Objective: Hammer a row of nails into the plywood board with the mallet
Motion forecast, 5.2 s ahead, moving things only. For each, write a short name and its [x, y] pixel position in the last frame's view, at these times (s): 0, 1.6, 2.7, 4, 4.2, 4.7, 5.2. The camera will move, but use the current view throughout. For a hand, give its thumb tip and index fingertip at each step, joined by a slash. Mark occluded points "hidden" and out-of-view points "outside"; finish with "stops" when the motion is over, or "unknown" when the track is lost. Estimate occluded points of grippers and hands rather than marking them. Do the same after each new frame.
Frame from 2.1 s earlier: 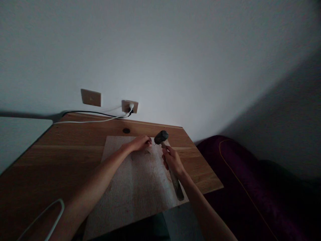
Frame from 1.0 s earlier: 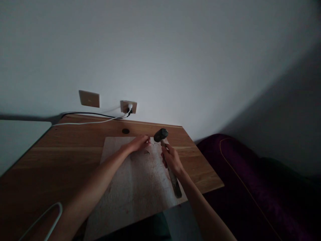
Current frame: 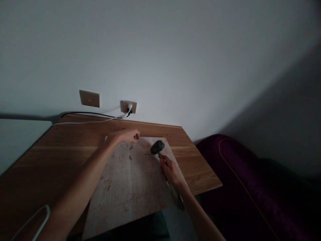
black-headed mallet with pale handle: [166, 168] [166, 168] [165, 165] [156, 159] [160, 158] [156, 159] [156, 158]
left hand: [133, 142]/[137, 141] [140, 144]/[146, 143] [141, 144]/[144, 144] [143, 148]/[144, 143] [143, 145]/[142, 144] [143, 148]/[145, 144] [142, 148]/[144, 144]
right hand: [159, 159]/[157, 160] [160, 159]/[157, 159] [158, 155]/[156, 157] [149, 148]/[149, 151] [153, 147]/[152, 150] [149, 149]/[149, 152] [148, 150]/[148, 152]

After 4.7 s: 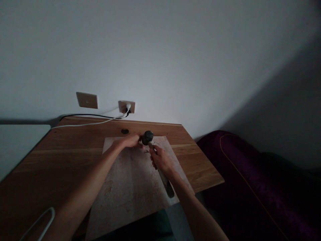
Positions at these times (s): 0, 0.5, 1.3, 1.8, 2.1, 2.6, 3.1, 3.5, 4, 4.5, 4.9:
left hand: [144, 148]/[145, 143] [143, 148]/[144, 144] [132, 148]/[133, 146] [136, 141]/[139, 142] [136, 143]/[138, 143] [135, 143]/[136, 143] [134, 143]/[135, 143] [139, 144]/[138, 144] [137, 145]/[139, 143] [136, 146]/[138, 145] [136, 145]/[137, 145]
right hand: [149, 149]/[149, 152] [148, 149]/[148, 151] [150, 152]/[149, 155] [153, 154]/[153, 158] [153, 154]/[152, 157] [152, 154]/[152, 157] [151, 154]/[151, 157] [151, 154]/[151, 157] [149, 152]/[149, 155] [143, 147]/[144, 149] [145, 146]/[146, 149]

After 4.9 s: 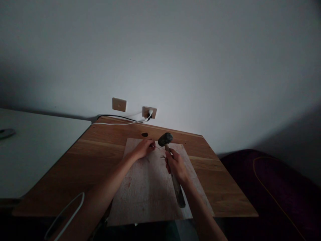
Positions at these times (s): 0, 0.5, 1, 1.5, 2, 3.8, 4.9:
black-headed mallet with pale handle: [171, 162] [170, 164] [168, 162] [169, 164] [170, 164] hidden [165, 164]
left hand: [154, 149]/[155, 148] [154, 149]/[154, 148] [152, 149]/[155, 149] [152, 149]/[154, 149] [155, 152]/[155, 146] [149, 148]/[151, 148] [148, 149]/[151, 137]

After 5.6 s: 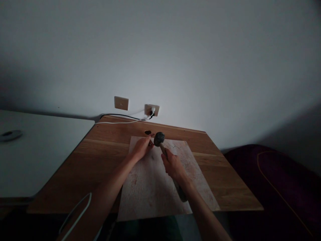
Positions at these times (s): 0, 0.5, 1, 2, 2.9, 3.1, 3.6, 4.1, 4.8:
black-headed mallet with pale handle: [169, 161] [189, 175] [189, 175] [188, 175] [164, 159] [164, 159] [168, 164] [178, 182] [179, 181]
small metal nail: [151, 158] [151, 158] [151, 158] [151, 158] [151, 158] [151, 158] [151, 158] [148, 152] [145, 144]
small metal nail: [169, 154] [169, 154] [174, 158] [149, 143] [148, 143] [148, 143] [148, 144] hidden hidden
left hand: [152, 147]/[155, 136] [153, 145]/[155, 135] [170, 159]/[172, 165] [149, 146]/[151, 145] [148, 146]/[150, 138] [148, 146]/[150, 140] [148, 147]/[150, 140] [152, 163]/[154, 167] [144, 145]/[146, 144]
right hand: [163, 155]/[160, 152] [183, 166]/[180, 162] unknown

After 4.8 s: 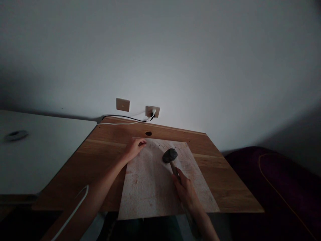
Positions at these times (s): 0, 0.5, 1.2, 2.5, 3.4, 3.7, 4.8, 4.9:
black-headed mallet with pale handle: [179, 181] [167, 164] [157, 161] [173, 180] [153, 189] stops
square plywood board: [162, 175] [162, 175] [162, 175] [162, 175] [175, 174] [193, 174] [187, 176] [178, 176]
left hand: [145, 145]/[147, 145] [144, 146]/[147, 142] [143, 146]/[146, 140] [144, 145]/[145, 137] [146, 184]/[149, 168] [172, 185]/[173, 170] [169, 180]/[170, 175] [158, 178]/[159, 175]
right hand: [174, 174]/[172, 169] [161, 158]/[157, 154] [152, 155]/[150, 153] [171, 173]/[166, 172] [209, 200]/[206, 187] [233, 201]/[225, 187] [232, 204]/[229, 194] [224, 206]/[221, 195]

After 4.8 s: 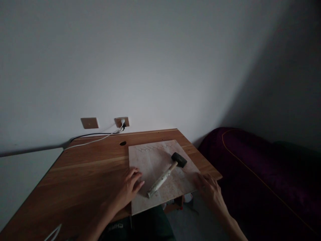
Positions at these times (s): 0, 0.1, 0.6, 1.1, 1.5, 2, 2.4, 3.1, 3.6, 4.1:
square plywood board: [160, 172] [152, 175] [122, 193] stops
left hand: [142, 181]/[144, 176] [131, 183]/[133, 180] [84, 209]/[91, 202] [104, 164]/[110, 161] [106, 165]/[110, 161] [108, 165]/[111, 161] [112, 163]/[109, 165] [117, 162]/[117, 160] [121, 158]/[120, 162] [120, 157]/[120, 160]
right hand: [198, 182]/[196, 175] [191, 187]/[190, 178] [169, 205]/[166, 195] [141, 156]/[143, 155] [140, 156]/[138, 156] [139, 157]/[133, 158] [130, 159]/[132, 159] [128, 158]/[123, 158] [145, 160]/[143, 157] [161, 172]/[158, 168]

